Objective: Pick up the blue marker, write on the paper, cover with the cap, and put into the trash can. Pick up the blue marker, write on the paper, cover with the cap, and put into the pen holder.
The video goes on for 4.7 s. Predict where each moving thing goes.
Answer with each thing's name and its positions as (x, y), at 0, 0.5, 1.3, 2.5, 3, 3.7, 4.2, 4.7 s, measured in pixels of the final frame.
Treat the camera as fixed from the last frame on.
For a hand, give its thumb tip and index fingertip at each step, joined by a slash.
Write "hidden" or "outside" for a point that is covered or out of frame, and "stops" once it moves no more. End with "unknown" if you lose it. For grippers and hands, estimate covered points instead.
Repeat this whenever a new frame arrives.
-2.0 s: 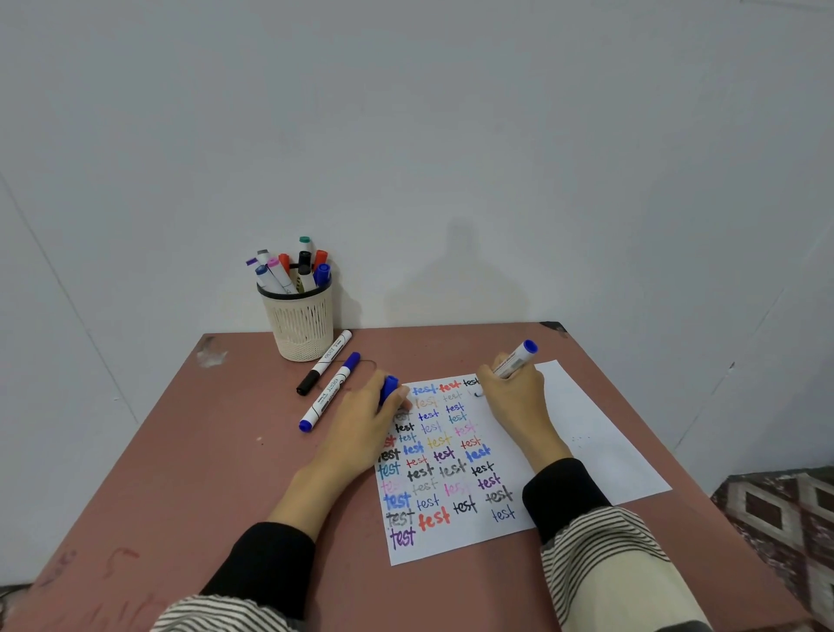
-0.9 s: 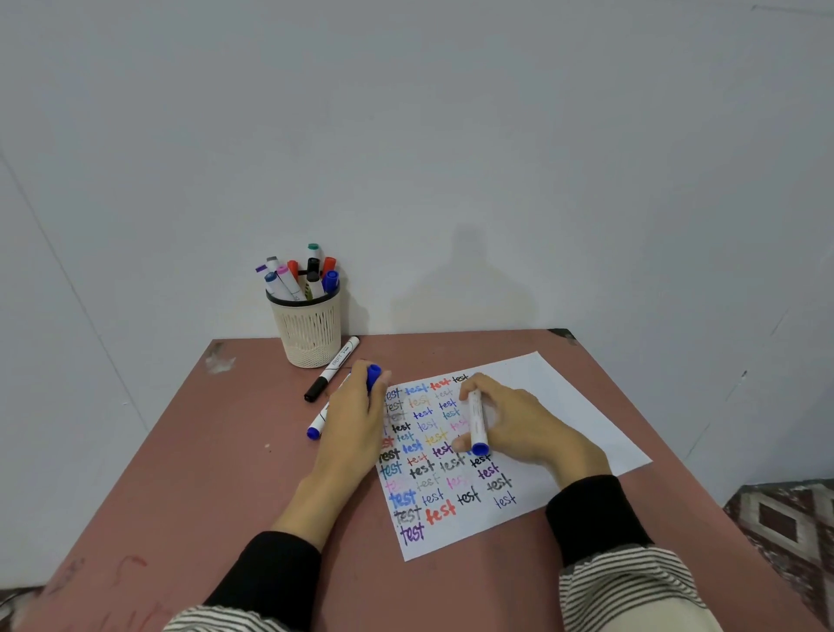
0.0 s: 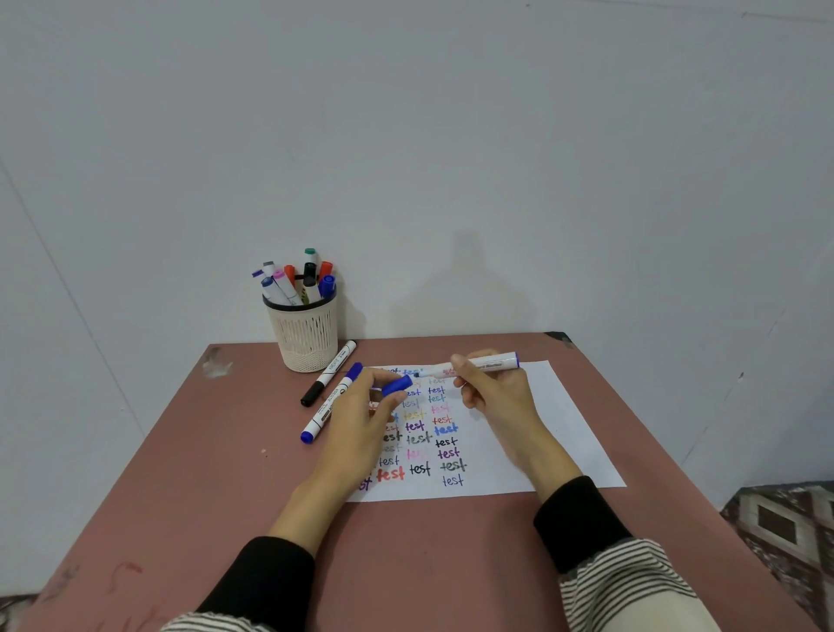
white marker with blue end: (469, 366) (456, 379) (449, 377) (756, 627) hidden hidden hidden hidden
blue marker cap: (396, 386) (404, 395) (402, 389) outside hidden hidden hidden hidden
white paper sheet with colorful writing: (474, 427) (474, 427) (474, 427) (514, 417) (669, 495) (527, 399) (504, 388) (502, 390)
left hand: (402, 386)/(404, 379) (407, 397)/(411, 388) (408, 386)/(415, 387) (670, 460)/(635, 422) (681, 476)/(658, 431) (644, 429)/(631, 416) (492, 385)/(503, 395) (475, 386)/(487, 388)
right hand: (452, 359)/(457, 367) (437, 373)/(445, 382) (448, 361)/(438, 379) (748, 612)/outside (755, 624)/outside (755, 571)/(744, 559) (681, 420)/(665, 406) (599, 397)/(588, 394)

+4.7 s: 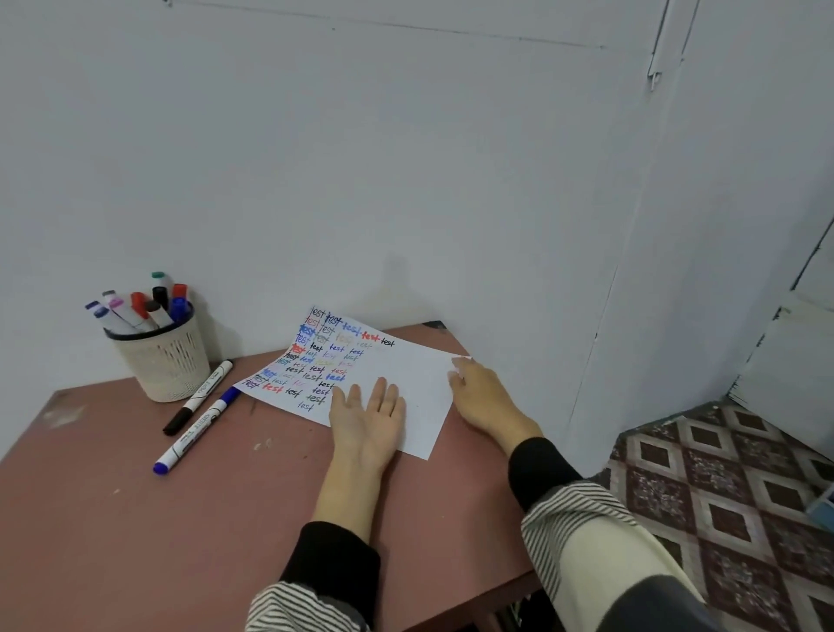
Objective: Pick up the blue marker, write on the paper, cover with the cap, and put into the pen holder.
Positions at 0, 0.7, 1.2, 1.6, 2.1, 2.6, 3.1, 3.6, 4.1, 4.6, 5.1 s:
white marker with blue end: (194, 433) (194, 433) (213, 400) (245, 403) (263, 374) (283, 370) (283, 383) (329, 383) (332, 385) (373, 354) (352, 350)
blue marker cap: (229, 395) (229, 395) (237, 380) (268, 385) (296, 347) (345, 371) (329, 385) (312, 401) (294, 418) hidden hidden
white marker with black end: (203, 392) (203, 392) (208, 381) (219, 376) (178, 375) stops
white paper sheet with colorful writing: (358, 381) (350, 402) (329, 404) (321, 401) (321, 401) (321, 401) (321, 401) (321, 401) (321, 401) (339, 408) (339, 411)
left hand: (344, 382)/(362, 382) (299, 391)/(300, 381) (205, 406)/(191, 406) (251, 398)/(240, 401) (269, 370)/(268, 378) (273, 382)/(274, 375) (290, 390)/(279, 395) (310, 396)/(310, 400) (319, 406)/(317, 385) (305, 410)/(277, 414) (264, 392)/(228, 372)
right hand: (456, 372)/(451, 372) (390, 394)/(410, 367) (381, 389)/(388, 360) (370, 388)/(374, 359) (357, 372)/(354, 335) (343, 372)/(337, 363) (346, 348)/(327, 359) (328, 352)/(346, 374) (327, 356)/(325, 382) (353, 349)/(348, 349) (332, 359)/(337, 363)

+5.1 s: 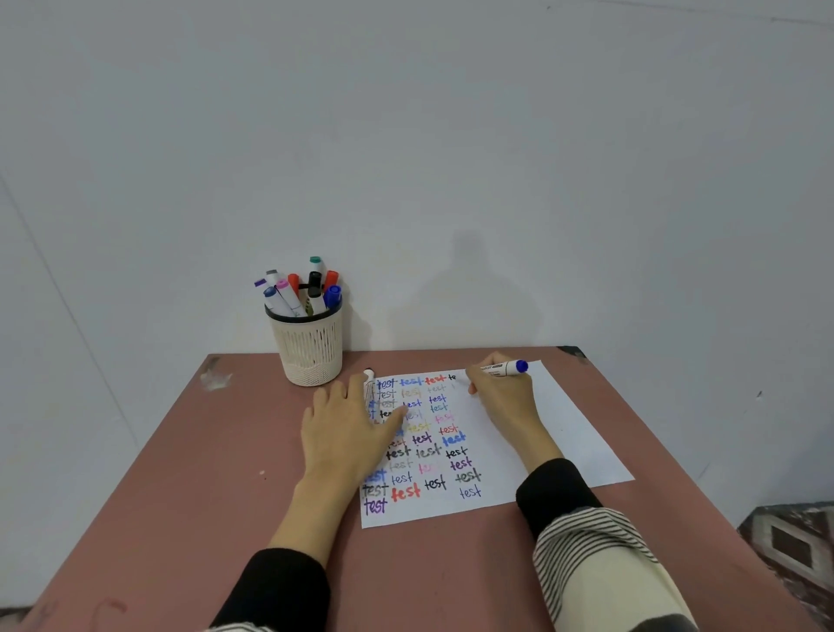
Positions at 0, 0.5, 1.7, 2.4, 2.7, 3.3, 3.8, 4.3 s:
white marker with blue end: (496, 370) (494, 374) (508, 373) (510, 372) (516, 366) (470, 374) (461, 374) (460, 375)
blue marker cap: hidden hidden hidden hidden hidden (373, 377) (399, 382) (406, 384)
left hand: (401, 398)/(365, 369) (401, 403)/(367, 372) (402, 401)/(367, 371) (400, 402)/(366, 371) (390, 396)/(354, 371) (374, 377)/(380, 353) (397, 384)/(407, 370) (403, 388)/(413, 377)
right hand: (470, 375)/(475, 380) (469, 378)/(479, 385) (476, 375)/(489, 382) (480, 373)/(493, 381) (489, 359)/(495, 360) (465, 362)/(463, 384) (462, 359)/(459, 382) (457, 363)/(452, 388)

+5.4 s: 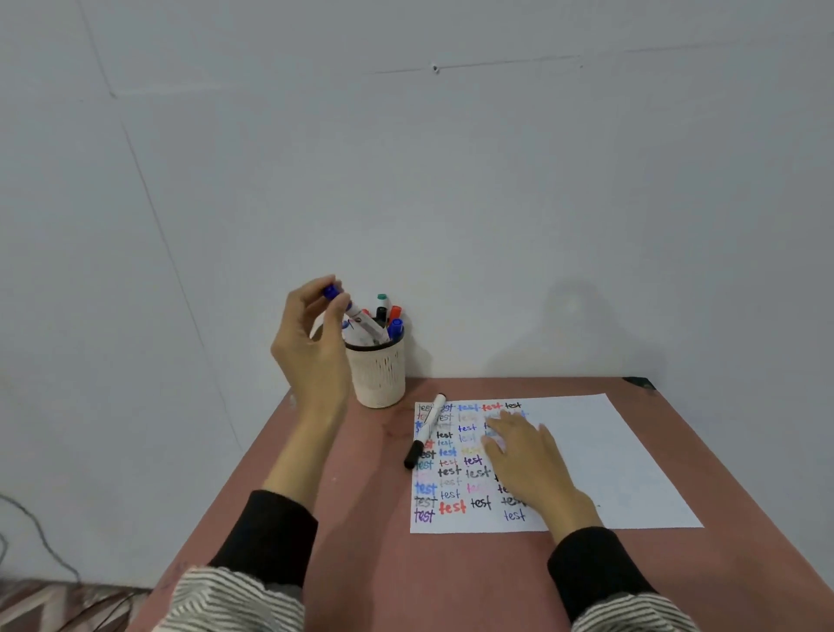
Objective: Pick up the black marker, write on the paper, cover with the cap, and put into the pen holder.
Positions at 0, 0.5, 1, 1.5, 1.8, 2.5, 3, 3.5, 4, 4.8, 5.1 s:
white marker with blue end: (362, 319) (374, 338) (372, 345) stops
blue marker cap: (334, 293) (371, 327) (368, 337) stops
white marker with black end: (427, 426) (427, 426) (438, 413) (486, 403) (508, 408) (563, 400) (557, 411) (561, 409) (563, 411) (569, 409) (578, 406)
left hand: (342, 299)/(336, 283) (367, 312)/(371, 310) (428, 413)/(411, 414) (464, 420)/(472, 405) (487, 418)/(479, 413) (476, 437)/(457, 415) (484, 445)/(463, 423) (483, 445)/(463, 415) stops
right hand: (487, 430)/(488, 409) (487, 430)/(486, 408) (486, 431)/(486, 409) (509, 376)/(507, 390) (520, 385)/(533, 407) (545, 374)/(535, 389) (530, 405)/(538, 426) (534, 410)/(545, 426) (535, 408)/(548, 426) (544, 405)/(557, 425) (551, 407)/(565, 423)

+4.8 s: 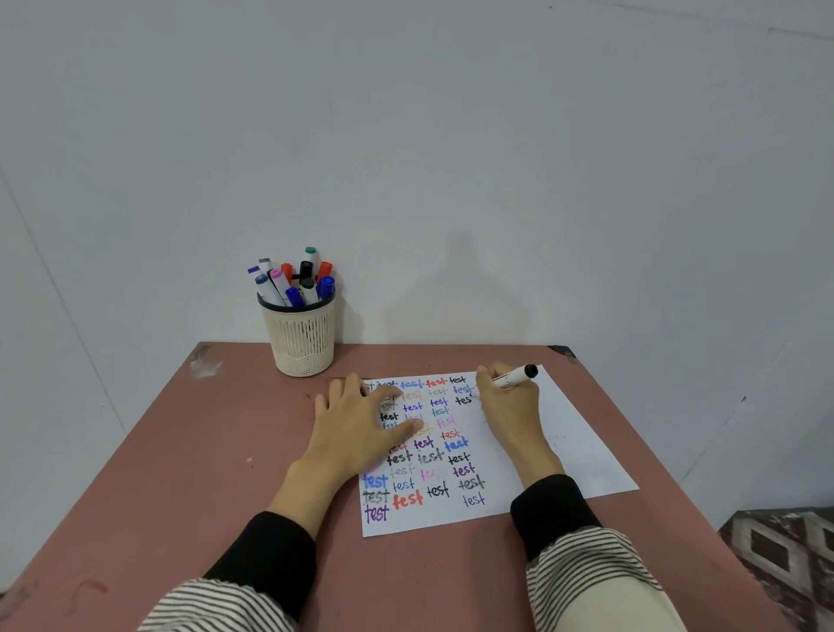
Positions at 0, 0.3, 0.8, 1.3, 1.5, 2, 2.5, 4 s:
white marker with black end: (511, 378) (519, 374) (516, 378) (464, 361) (459, 369) (448, 376) (445, 379) (315, 289)
black marker cap: hidden hidden hidden (388, 389) (390, 389) (398, 392) (399, 395) (305, 265)
white paper sheet with colorful writing: (483, 443) (483, 443) (464, 430) (440, 430) stops
left hand: (421, 415)/(398, 382) (422, 415)/(399, 383) (367, 384)/(389, 346) (400, 396)/(391, 382) (398, 392)/(396, 384) (408, 394)/(414, 391) (398, 392)/(412, 397) (305, 267)/(305, 260)
right hand: (482, 373)/(494, 393) (488, 375)/(502, 391) (485, 352)/(484, 368) (455, 351)/(451, 364) (452, 355)/(447, 372) (440, 361)/(442, 378) (435, 368)/(432, 382) (445, 396)/(457, 371)

